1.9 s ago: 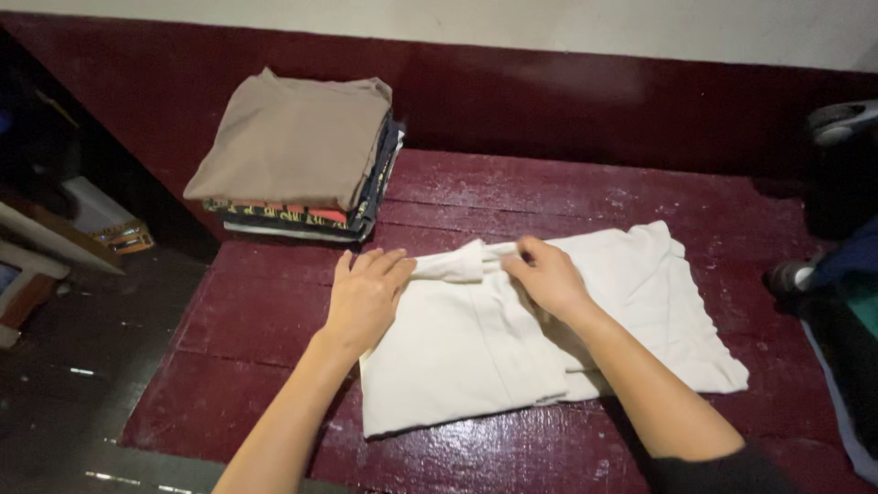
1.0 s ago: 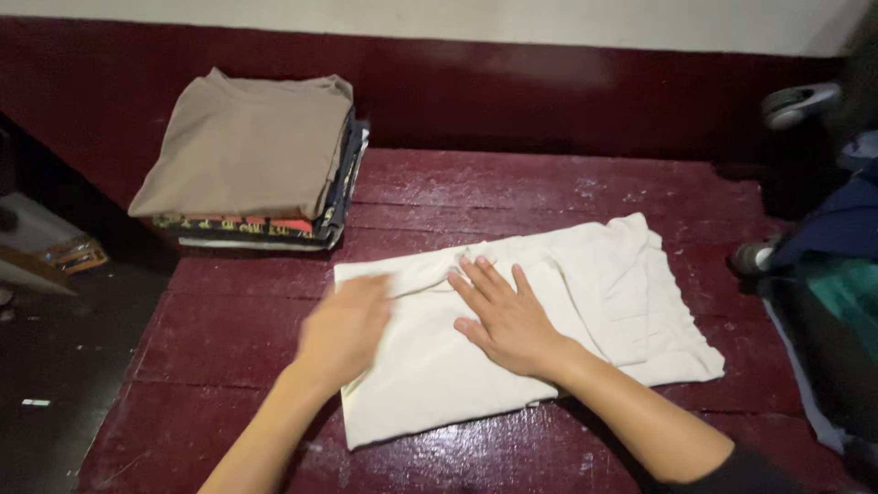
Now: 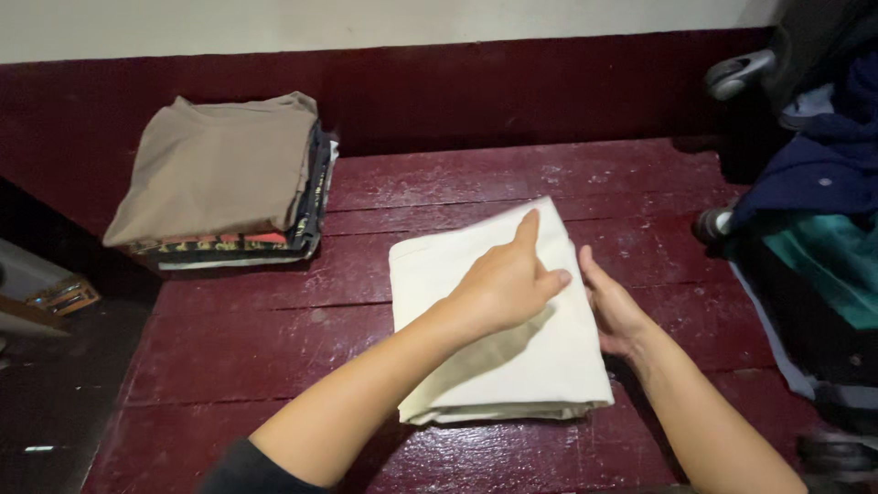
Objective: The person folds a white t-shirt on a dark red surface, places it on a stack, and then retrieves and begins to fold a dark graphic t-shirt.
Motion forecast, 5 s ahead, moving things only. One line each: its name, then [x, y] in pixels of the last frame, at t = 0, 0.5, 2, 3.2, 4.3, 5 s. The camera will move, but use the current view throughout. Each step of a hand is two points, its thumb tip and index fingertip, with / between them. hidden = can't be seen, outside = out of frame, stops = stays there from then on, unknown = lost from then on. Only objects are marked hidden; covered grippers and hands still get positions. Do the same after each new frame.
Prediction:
white t-shirt: [497, 318] [488, 334] [483, 308] [484, 262] [470, 267] [464, 266]
left hand: [565, 281]/[526, 211] [405, 323]/[374, 302] [393, 248]/[390, 247] [399, 283]/[397, 281] [430, 315]/[427, 316] [426, 335]/[423, 317]
right hand: [578, 251]/[527, 277] [570, 312]/[584, 289] [516, 203]/[519, 201] [418, 294]/[402, 286] [395, 226]/[404, 214] [410, 256]/[411, 243]

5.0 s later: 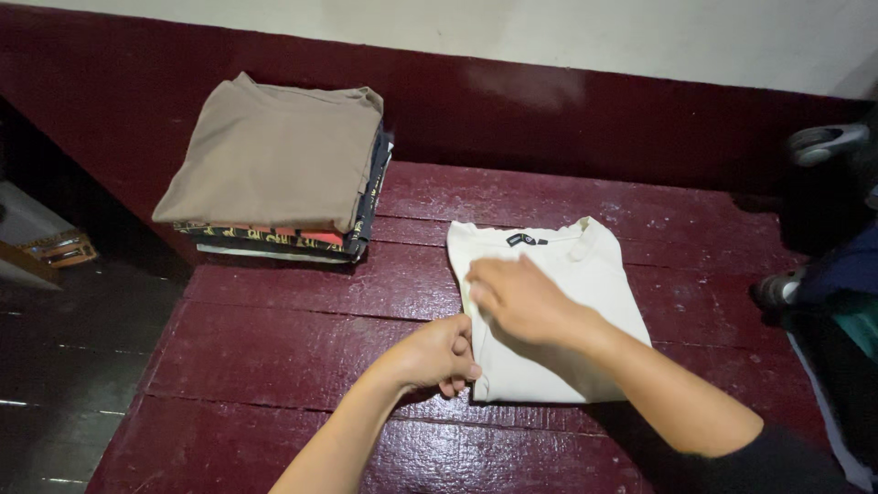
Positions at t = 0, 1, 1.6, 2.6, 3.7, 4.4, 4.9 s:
white t-shirt: [546, 313] [568, 313] stops
left hand: [478, 371]/[475, 351] [473, 280]/[473, 285] [453, 254]/[451, 262] [562, 358]/[563, 306] [541, 286]/[521, 242] [555, 277]/[547, 242] [536, 267]/[535, 236]
right hand: [475, 287]/[473, 271] [502, 385]/[508, 332] [495, 397]/[497, 341] [552, 423]/[545, 356] [548, 300]/[561, 256] [560, 266]/[563, 228] [554, 290]/[558, 251]

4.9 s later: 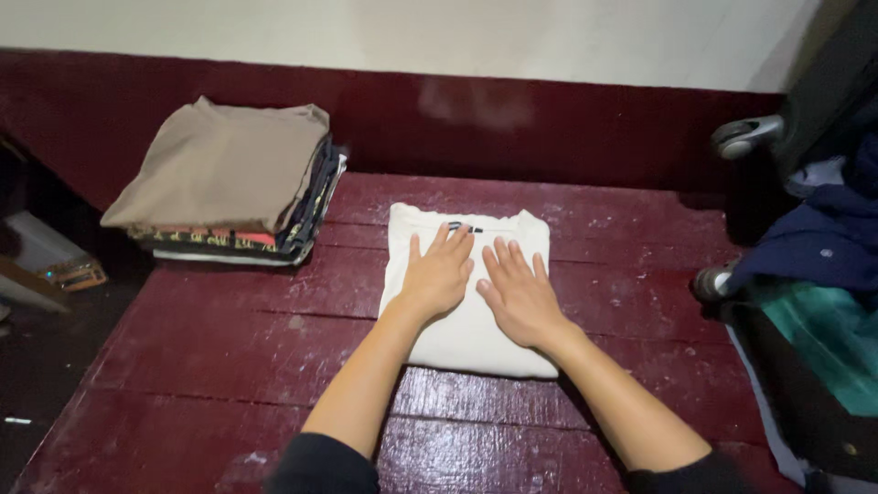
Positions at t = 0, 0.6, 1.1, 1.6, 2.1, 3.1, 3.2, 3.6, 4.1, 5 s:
left hand: [467, 264]/[468, 237] [378, 325]/[378, 326] [396, 364]/[391, 369] [377, 326]/[377, 333] [432, 277]/[427, 258] [513, 292]/[517, 259] [513, 283]/[517, 255] [534, 271]/[539, 248] [462, 275]/[454, 238] [464, 307]/[432, 264]
right hand: [482, 285]/[488, 249] [436, 227]/[442, 219] [401, 205]/[411, 211] [427, 274]/[434, 250] [454, 339]/[461, 297] [467, 334]/[490, 304] [466, 328]/[491, 291] [468, 326]/[492, 292] [467, 324]/[491, 283] [492, 311]/[519, 277]

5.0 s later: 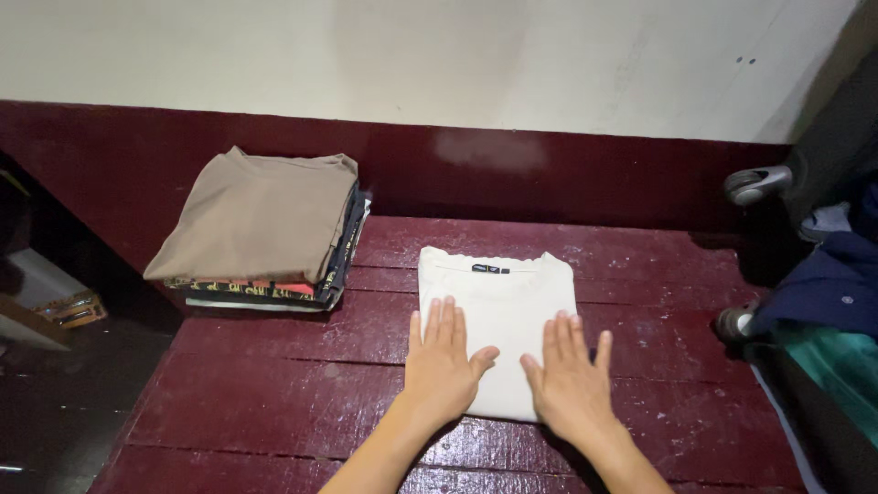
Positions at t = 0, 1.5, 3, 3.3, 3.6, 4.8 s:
left hand: [500, 354]/[464, 306] [545, 444]/[534, 368] [511, 377]/[481, 322] [517, 382]/[487, 325] [512, 382]/[483, 333] [499, 386]/[482, 328]
right hand: [526, 356]/[552, 320] [442, 291]/[437, 264] [434, 228]/[439, 228] [444, 286]/[429, 258] [449, 314]/[433, 270] [495, 372]/[490, 318]

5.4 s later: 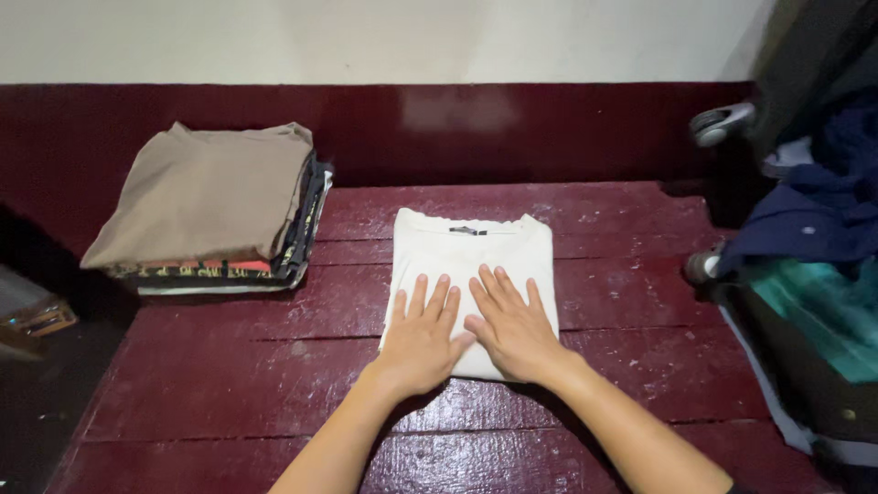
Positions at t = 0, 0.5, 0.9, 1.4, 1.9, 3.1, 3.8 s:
left hand: [474, 341]/[451, 289] [504, 327]/[491, 279] [469, 268]/[451, 225] [452, 254]/[428, 217] [440, 279]/[422, 241] [534, 314]/[531, 266] [470, 307]/[452, 258]
right hand: [470, 322]/[475, 280] [484, 319]/[495, 271] [484, 314]/[497, 276] [490, 316]/[501, 277] [508, 296]/[520, 261] [527, 294]/[548, 265] [524, 292]/[551, 268]

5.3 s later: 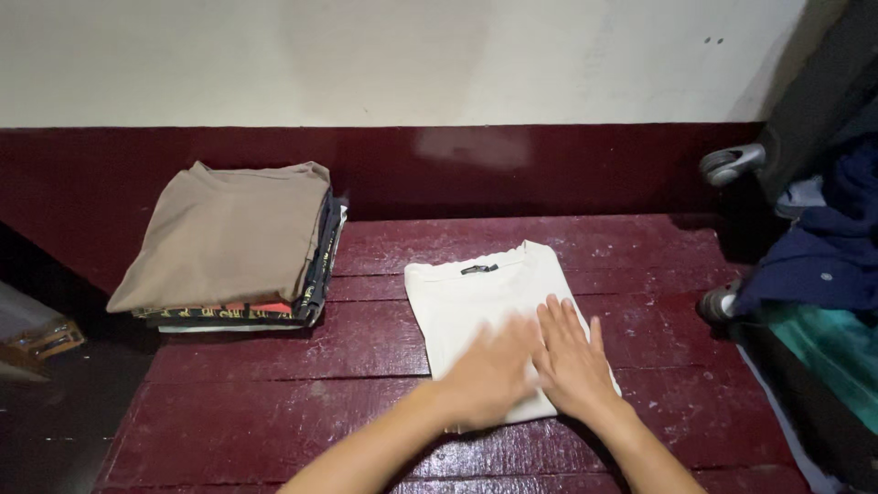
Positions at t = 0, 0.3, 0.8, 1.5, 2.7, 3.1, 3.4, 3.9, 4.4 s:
white t-shirt: [505, 335] [505, 335] [505, 335] [505, 335] [448, 359] [163, 208] [162, 220] [145, 229] [146, 233]
left hand: [544, 381]/[531, 324] [501, 314]/[496, 273] [551, 333]/[551, 290] [552, 286]/[535, 247] [417, 334]/[406, 310] [155, 196]/[148, 177] [153, 218]/[150, 214] [128, 228]/[116, 210] [117, 224]/[94, 200]
right hand: [537, 348]/[546, 305] [536, 345]/[549, 307] [535, 348]/[546, 306] [534, 344]/[547, 305] [506, 318]/[521, 307] [300, 186]/[320, 169] [271, 220]/[289, 211] [264, 230]/[303, 200] [272, 228]/[315, 198]

